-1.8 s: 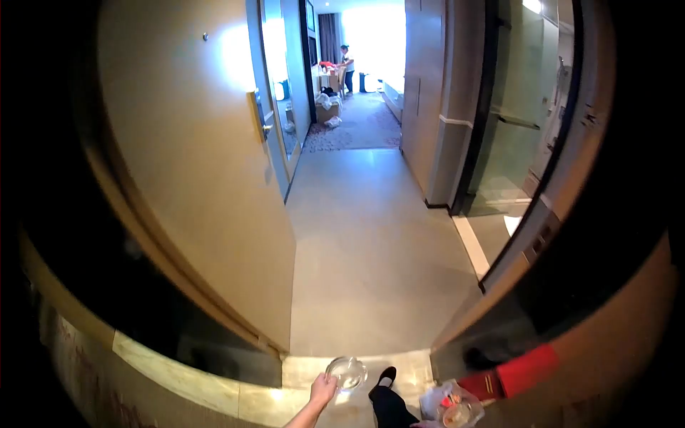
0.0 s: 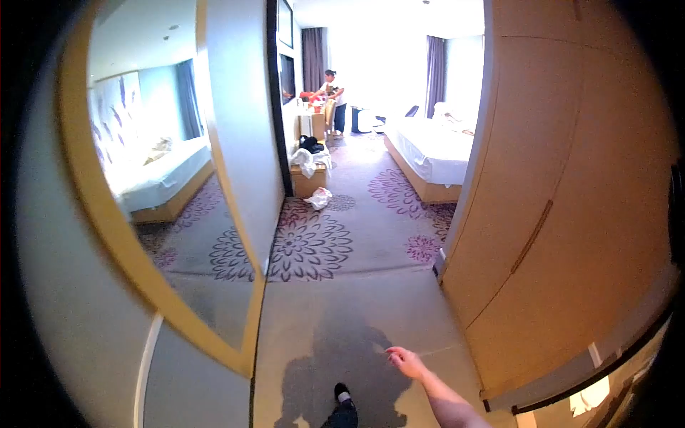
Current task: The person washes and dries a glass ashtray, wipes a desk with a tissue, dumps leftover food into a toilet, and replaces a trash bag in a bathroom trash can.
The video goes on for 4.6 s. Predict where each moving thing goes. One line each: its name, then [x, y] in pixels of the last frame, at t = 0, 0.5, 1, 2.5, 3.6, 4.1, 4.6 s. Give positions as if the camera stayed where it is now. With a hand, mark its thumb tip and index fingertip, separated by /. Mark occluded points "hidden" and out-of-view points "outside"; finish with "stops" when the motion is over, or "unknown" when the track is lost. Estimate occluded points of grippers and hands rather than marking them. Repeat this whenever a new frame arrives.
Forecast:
glass ashtray: hidden [302, 272] [317, 250] [344, 140] [337, 106] [319, 97] [312, 99]

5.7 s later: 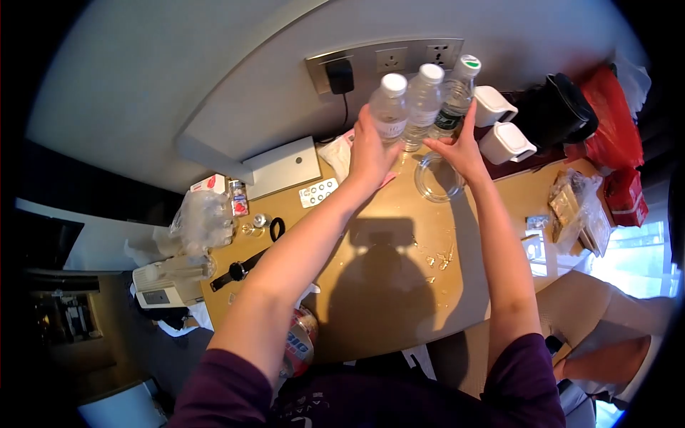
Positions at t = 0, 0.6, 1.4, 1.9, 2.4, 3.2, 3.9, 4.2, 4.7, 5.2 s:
white-label water bottle: [389, 116] [387, 100] stops
red lidded BIG noodle bowl: [296, 342] [296, 342] [275, 291] [250, 231] [247, 220] stops
crumpled white tissue: [311, 290] [311, 290] [345, 303] [332, 309] [318, 308] [473, 254] [488, 228] [494, 218] [503, 201] [464, 211]
silver and gold cigarette pack: [533, 248] [533, 248] [533, 248] [533, 248] [533, 248] [533, 248] [543, 251] [541, 244] [547, 230] [547, 230]
left hand: [404, 140]/[373, 112] [301, 183]/[300, 162] [241, 323]/[238, 302] [217, 262]/[219, 245] [230, 335]/[232, 323] [440, 299]/[442, 289] [546, 257]/[554, 224] [547, 235]/[558, 219] [431, 272]/[437, 265] [274, 342]/[278, 336]
right hand: [429, 139]/[475, 103] [438, 153]/[453, 137] [329, 302]/[331, 291] [326, 320]/[332, 306] [340, 327]/[336, 311] [482, 272]/[487, 262] [503, 262]/[504, 249] [495, 258]/[506, 245] [511, 219]/[512, 205] [463, 235]/[462, 218]

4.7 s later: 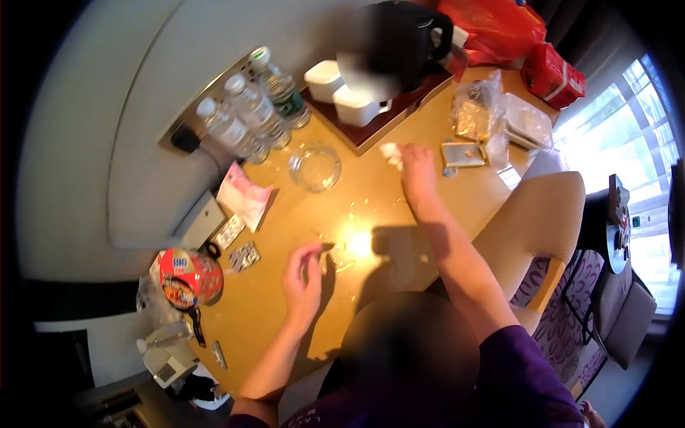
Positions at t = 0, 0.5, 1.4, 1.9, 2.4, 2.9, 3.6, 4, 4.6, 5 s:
crumpled white tissue: [392, 154] [346, 189] [282, 341] [265, 374] [398, 198] [488, 175] [293, 228] [252, 371] [309, 321] [367, 309]
left hand: [315, 258]/[318, 249] [243, 368]/[244, 362] [221, 379]/[223, 374] [216, 378]/[215, 373] [228, 396]/[228, 391] [230, 392]/[232, 387] [237, 401]/[238, 396] [235, 410]/[233, 406] [232, 371]/[226, 365] [227, 413]/[225, 408]
right hand: [404, 167]/[396, 152] [357, 207]/[346, 193] [305, 340]/[283, 336] [285, 371]/[271, 366] [410, 205]/[406, 203] [495, 185]/[493, 175] [307, 227]/[297, 218] [269, 372]/[254, 367] [322, 330]/[321, 325] [377, 318]/[383, 309]

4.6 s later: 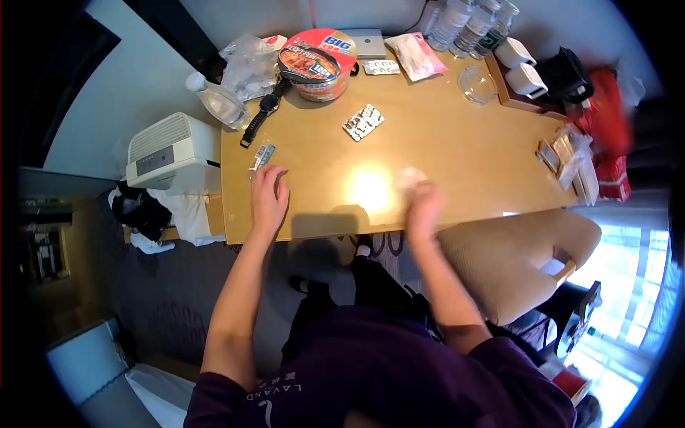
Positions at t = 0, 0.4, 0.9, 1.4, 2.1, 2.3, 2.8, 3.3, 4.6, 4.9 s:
crumpled white tissue: [410, 179] [467, 198] [285, 263] [446, 258] [427, 237] [414, 233] hidden hidden [57, 287] [54, 284]
open red noodle cup with plastic wrapper: [567, 383] [567, 383] [567, 383] [591, 202] [534, 178] [344, 213] [121, 358] [103, 327] [52, 287] [49, 286]
left hand: [282, 181]/[283, 170] [206, 243]/[208, 236] [338, 222]/[348, 214] [562, 194]/[545, 180] [455, 174]/[458, 162] [304, 231]/[315, 212] [147, 350]/[144, 336] [113, 340]/[117, 333] [60, 288]/[62, 288] [56, 286]/[58, 287]
right hand: [416, 193]/[418, 188] [473, 209]/[476, 207] [297, 266]/[288, 252] [452, 264]/[452, 247] [432, 242]/[433, 227] [413, 230]/[412, 213] [152, 300]/[151, 298] [110, 305]/[112, 305] [58, 289]/[56, 287] [54, 286]/[53, 284]

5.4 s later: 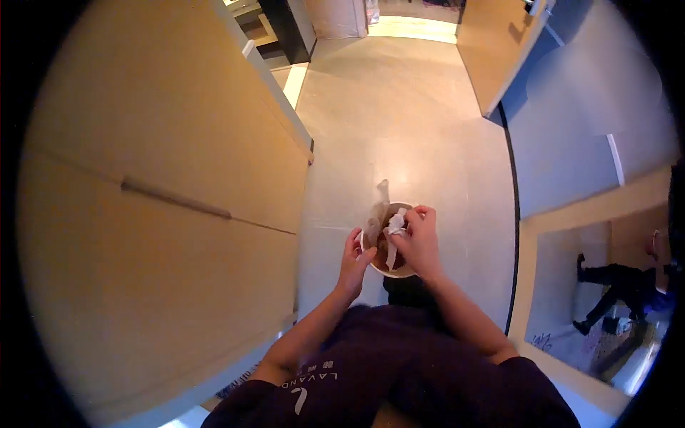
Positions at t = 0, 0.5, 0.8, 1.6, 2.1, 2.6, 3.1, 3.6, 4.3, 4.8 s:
crumpled white tissue: [396, 228] [347, 67] [318, 28] [233, 33] [193, 50] [176, 57] [157, 85] [155, 103] stops
open red noodle cup with plastic wrapper: [394, 240] [347, 65] [327, 25] [238, 28] [198, 45] [181, 53] [157, 82] [153, 103] stops
left hand: [374, 249]/[361, 229] [326, 54]/[321, 58] [309, 19]/[305, 25] [229, 28]/[226, 33] [192, 43]/[190, 49] [176, 52]/[175, 57] [154, 78]/[151, 87] [151, 98]/[150, 106] stops
right hand: [394, 233]/[404, 218] [334, 44]/[335, 39] [309, 9]/[308, 4] [225, 20]/[221, 19] [188, 37]/[185, 38] [171, 46]/[167, 47] [150, 77]/[147, 78] [148, 100]/[148, 102] stops

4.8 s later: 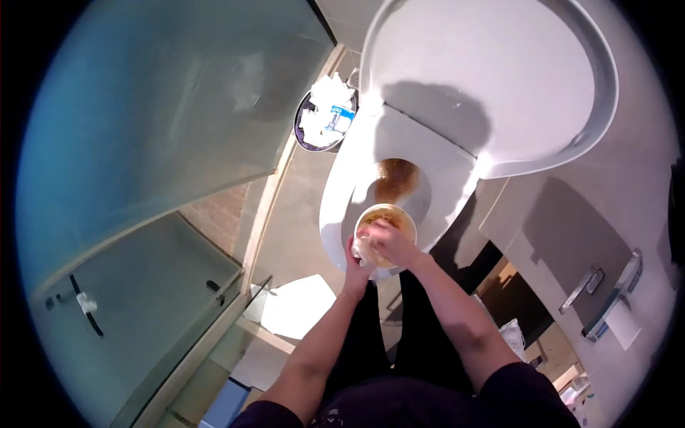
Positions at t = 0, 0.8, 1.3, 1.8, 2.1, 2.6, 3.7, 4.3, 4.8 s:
crumpled white tissue: [366, 249] [321, 239] [314, 125] [318, 111] [318, 111] [318, 111] hidden hidden hidden
open red noodle cup with plastic wrapper: [384, 234] [315, 242] [312, 128] [312, 112] stops
white toilet lid: [487, 80] hidden hidden hidden hidden [459, 84] hidden hidden hidden
black trash can shell with chrome rim: [325, 119] [325, 119] [325, 119] [325, 119] [325, 119] [325, 119] [304, 228] [226, 253] [215, 218]
inner bin with purple trash bag: hidden hidden hidden hidden hidden hidden [297, 229] [276, 220] [288, 232]
left hand: [375, 254]/[358, 236] [293, 266]/[289, 245] [285, 139]/[275, 134] [280, 205]/[278, 201] [261, 218]/[263, 212] [266, 276]/[267, 270] [279, 242]/[277, 234] [204, 297]/[207, 294] [210, 248]/[212, 243]

